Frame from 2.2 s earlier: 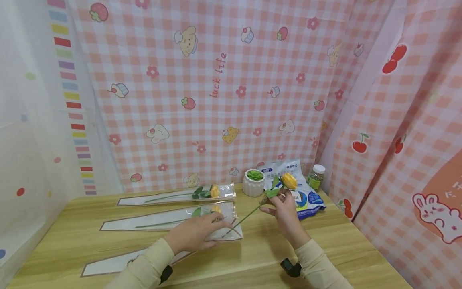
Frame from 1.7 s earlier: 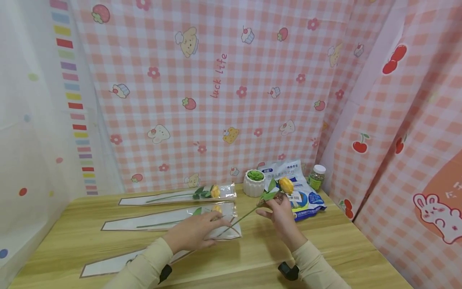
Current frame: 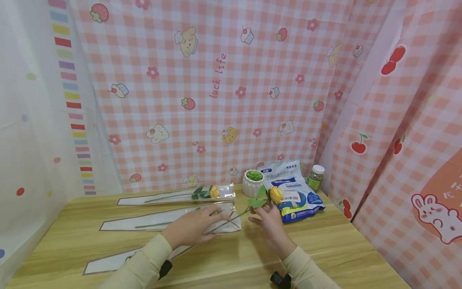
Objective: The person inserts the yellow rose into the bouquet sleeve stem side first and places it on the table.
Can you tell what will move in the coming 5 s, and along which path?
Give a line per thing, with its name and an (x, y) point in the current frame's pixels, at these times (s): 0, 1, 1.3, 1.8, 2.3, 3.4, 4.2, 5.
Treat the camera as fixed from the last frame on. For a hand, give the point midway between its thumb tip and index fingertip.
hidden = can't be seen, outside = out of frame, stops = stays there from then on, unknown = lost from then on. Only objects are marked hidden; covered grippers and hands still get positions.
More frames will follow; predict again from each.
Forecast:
yellow rose: (255, 206) (247, 209) (245, 210) (240, 208) (239, 213) (234, 214) (226, 219) (221, 221)
left hand: (225, 224) (225, 219) (223, 215) (218, 212) (218, 216) (220, 217) (222, 212) (224, 215)
right hand: (253, 200) (246, 206) (244, 208) (250, 204) (261, 196) (255, 197) (247, 206) (242, 208)

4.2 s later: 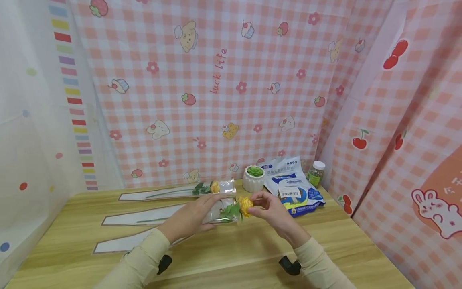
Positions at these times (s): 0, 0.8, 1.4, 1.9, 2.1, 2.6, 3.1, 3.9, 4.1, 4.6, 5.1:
yellow rose: (226, 214) (222, 217) (227, 210) (230, 207) (229, 207) (225, 209) (219, 212) (210, 216) (206, 217) (202, 221) (200, 226)
left hand: (222, 208) (224, 210) (203, 210) (199, 214) (199, 213) (200, 213) (201, 213) (201, 212) (201, 213) (202, 214) (202, 218)
right hand: (247, 202) (242, 204) (250, 198) (253, 192) (253, 194) (248, 196) (245, 197) (239, 200) (239, 198) (237, 204) (233, 221)

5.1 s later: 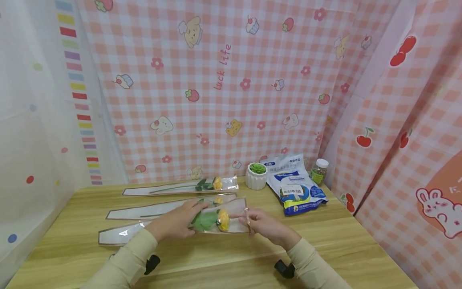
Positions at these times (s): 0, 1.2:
yellow rose: (203, 222) (198, 231)
left hand: (204, 214) (181, 228)

